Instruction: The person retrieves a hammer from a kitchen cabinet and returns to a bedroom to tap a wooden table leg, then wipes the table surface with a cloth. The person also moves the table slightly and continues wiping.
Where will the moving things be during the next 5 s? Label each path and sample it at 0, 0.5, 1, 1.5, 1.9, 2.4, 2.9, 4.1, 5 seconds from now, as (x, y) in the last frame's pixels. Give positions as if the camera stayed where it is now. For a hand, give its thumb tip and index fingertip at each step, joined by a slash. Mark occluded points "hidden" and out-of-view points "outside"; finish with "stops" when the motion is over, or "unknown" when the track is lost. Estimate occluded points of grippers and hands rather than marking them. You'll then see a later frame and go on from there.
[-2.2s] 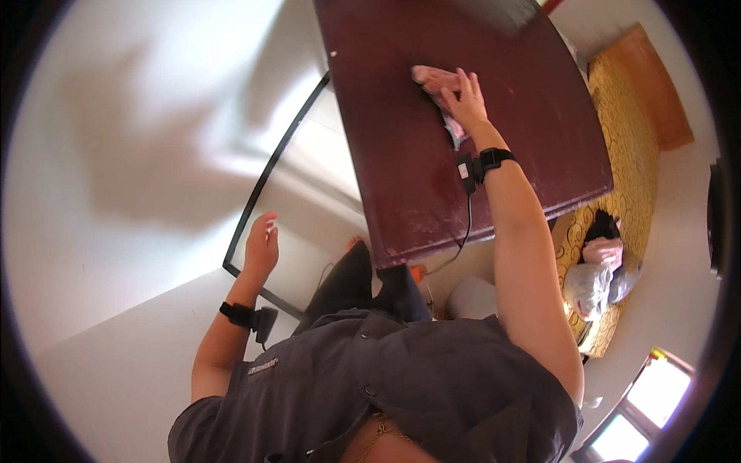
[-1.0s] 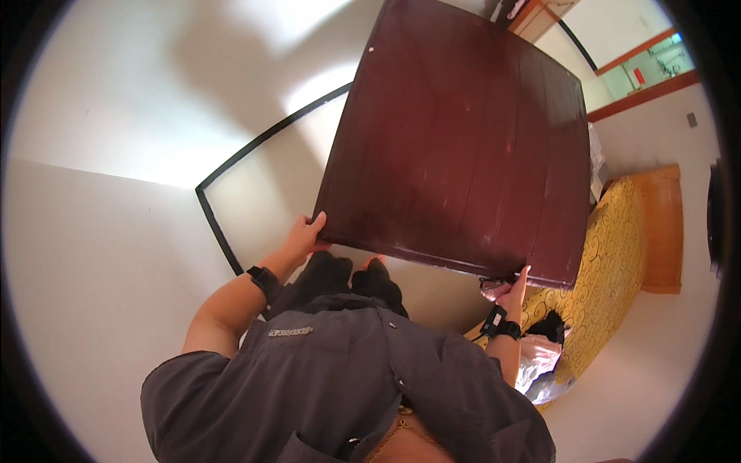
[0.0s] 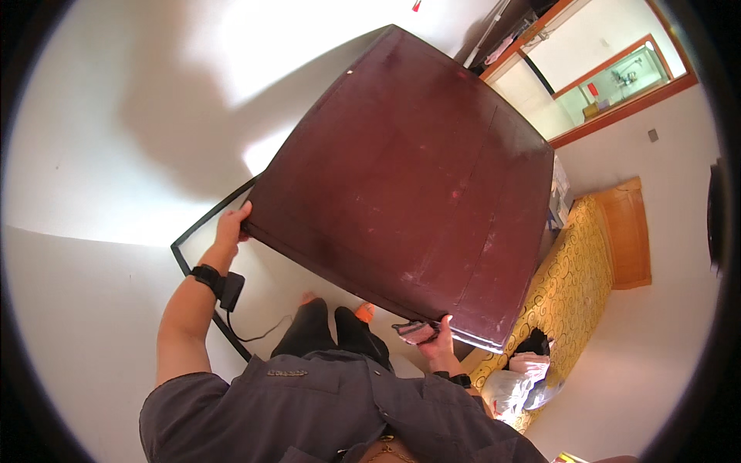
dark red wooden table: (417, 179) (432, 181) (448, 200) (460, 222) (459, 214) (440, 220) (422, 230) (434, 208) (434, 202)
pink cloth: (417, 331) (419, 345) (494, 365) (488, 364) (487, 368) (466, 375) (449, 383) (524, 224) (487, 132)
left hand: (249, 200)/(245, 215) (242, 159)/(241, 175) (332, 252)/(334, 257) (384, 296)/(386, 304) (387, 295)/(395, 301) (364, 290)/(366, 294) (320, 289)/(324, 292) (365, 322)/(351, 325) (421, 356)/(406, 371)
right hand: (450, 315)/(427, 311) (432, 317)/(408, 329) (495, 347)/(487, 360) (483, 340)/(486, 355) (485, 338)/(485, 352) (465, 347)/(458, 352) (434, 364)/(440, 378) (529, 223)/(528, 207) (488, 129)/(489, 118)

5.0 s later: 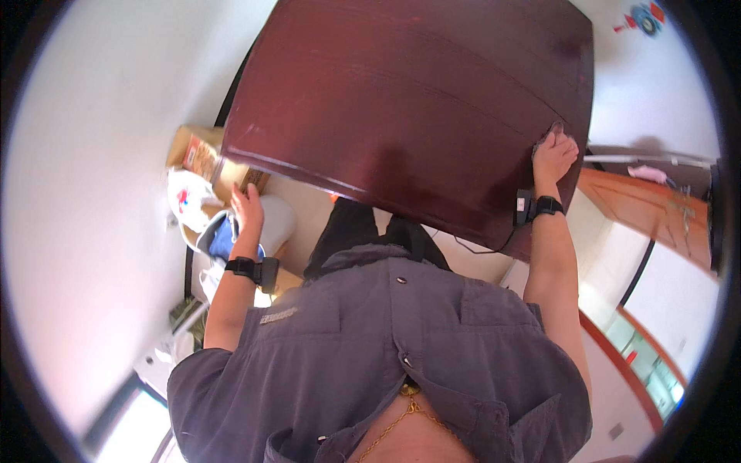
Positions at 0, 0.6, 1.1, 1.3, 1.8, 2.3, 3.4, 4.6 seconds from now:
dark red wooden table: (423, 98) (423, 98) (423, 98) (423, 98) (432, 62) (418, 59) (390, 71) (382, 62)
pink cloth: (549, 137) (317, 55) (268, 133) (368, 149) (533, 272) (529, 263) (449, 282) (588, 190)
left hand: (250, 185)/(232, 182) (264, 227)/(262, 220) (254, 197)/(259, 194) (257, 170)/(269, 172) (249, 136)/(272, 145) (243, 133)/(265, 140) (218, 112)/(230, 116) (328, 201)/(319, 218)
right hand: (551, 134)/(565, 132) (312, 67)/(326, 37) (283, 152)/(270, 129) (375, 172)/(363, 155) (552, 248)/(550, 248) (549, 241)/(548, 240) (451, 261)/(455, 255) (590, 167)/(586, 170)

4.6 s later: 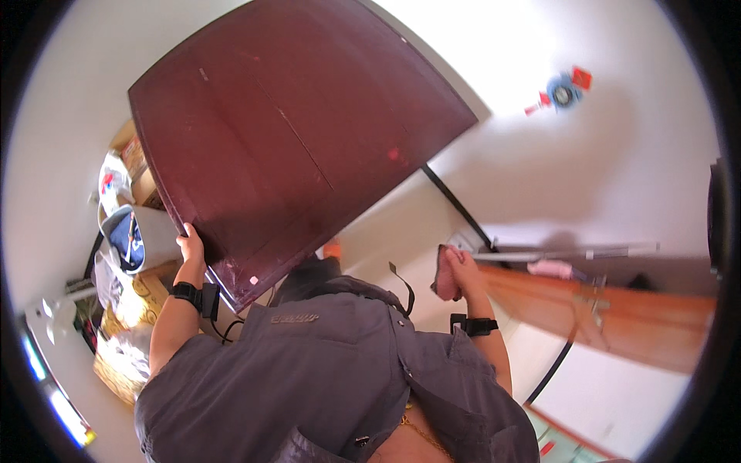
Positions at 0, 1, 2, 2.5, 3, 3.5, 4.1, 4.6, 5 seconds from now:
dark red wooden table: (284, 127) (284, 127) (281, 123) (280, 128) (281, 126) (276, 118) (278, 116) (276, 108) (275, 108)
pink cloth: (446, 274) (424, 89) (423, 82) (420, 75) (407, 63) (413, 67) stops
left hand: (185, 220)/(180, 235) (290, 264)/(251, 282) (295, 255)/(252, 280) unknown
right hand: (449, 250)/(449, 254) (413, 66)/(423, 66) (405, 60)/(418, 60) (403, 50)/(404, 50) (390, 40)/(396, 42) (396, 41)/(399, 41) (399, 41)/(402, 41) (399, 41)/(407, 48) (399, 42)/(407, 47)

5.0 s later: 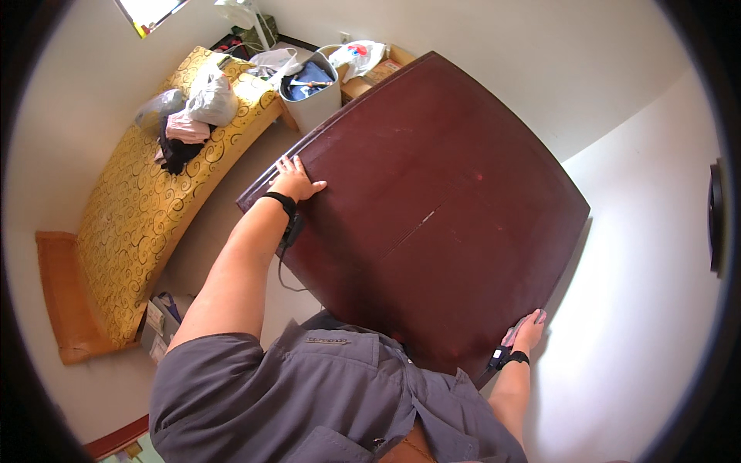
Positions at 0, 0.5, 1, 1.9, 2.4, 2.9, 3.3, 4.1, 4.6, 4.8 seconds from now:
dark red wooden table: (428, 211) (418, 212) (377, 231) (377, 231) (377, 231) (377, 231) (429, 222) (448, 221) stops
left hand: (323, 185)/(295, 156) (329, 175)/(309, 160) outside outside unknown
right hand: (539, 310)/(536, 320) (539, 308)/(538, 316) (537, 308)/(537, 321) (535, 302)/(542, 309) (533, 292)/(540, 297) (535, 299)/(541, 302) (528, 304)/(530, 313) (534, 319)/(529, 337) stops

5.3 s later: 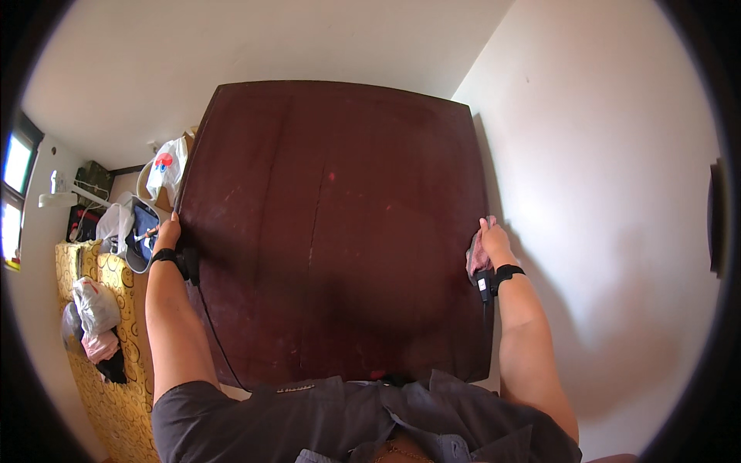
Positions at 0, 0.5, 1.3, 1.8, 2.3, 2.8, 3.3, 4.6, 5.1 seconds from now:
dark red wooden table: (330, 220) (339, 221) (331, 228) (311, 238) (323, 221) (333, 214) (341, 212) (337, 196) (337, 198)
pink cloth: (476, 253) (481, 254) (473, 254) (441, 322) (438, 306) (434, 309) (437, 304) (441, 297) (443, 303)
left hand: (177, 213)/(171, 222) (183, 214)/(180, 225) (203, 319)/(193, 322) (214, 325)/(206, 328) (210, 327)/(204, 333) (205, 315)/(199, 322) (203, 307)/(197, 315) (198, 295)/(196, 298) (201, 308)/(195, 309)
right hand: (483, 219)/(492, 231) (484, 221)/(495, 225) (471, 225)/(482, 213) (437, 295)/(450, 277) (436, 301)/(450, 283) (433, 301)/(449, 284) (434, 298)/(450, 281) (439, 291)/(455, 275) (442, 294)/(454, 278)

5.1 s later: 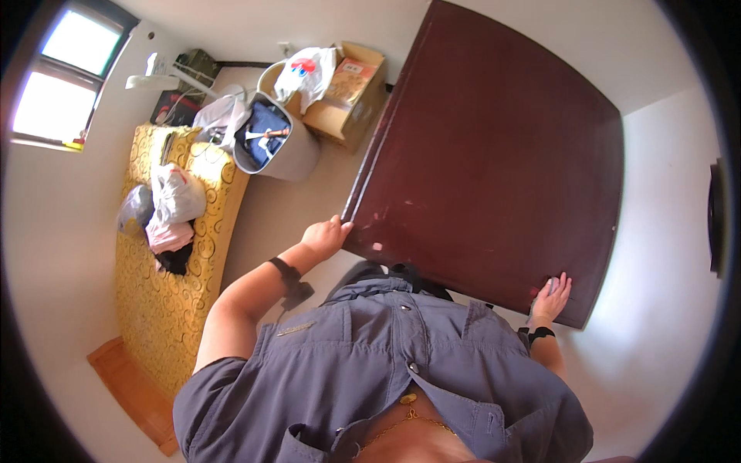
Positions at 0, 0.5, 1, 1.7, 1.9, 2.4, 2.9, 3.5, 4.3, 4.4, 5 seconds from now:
dark red wooden table: (504, 162) (508, 166) (508, 166) (510, 158) (505, 156) (509, 152) (513, 140) (510, 144) (508, 138) (511, 142) (502, 153)
pink cloth: (549, 289) (483, 308) (407, 291) (418, 288) (417, 292) (414, 294) (413, 295) (421, 296) (359, 250) (358, 249) (300, 299)
left hand: (351, 229)/(339, 228) (286, 195)/(284, 192) (280, 146)/(281, 144) (408, 58)/(405, 69) (416, 48)/(411, 61) (430, 44)/(425, 63) (428, 42)/(425, 59) (438, 47)/(435, 61) (430, 49)/(419, 68) (433, 49)/(422, 69) (443, 95)/(452, 73)
right hand: (552, 282)/(565, 273) (514, 294)/(529, 301) (441, 271)/(455, 286) (423, 275)/(432, 295) (421, 281)/(430, 297) (416, 281)/(421, 296) (415, 282)/(424, 298) (426, 283)/(433, 299) (372, 253)/(370, 266) (375, 255)/(371, 266) (322, 315)/(323, 316)

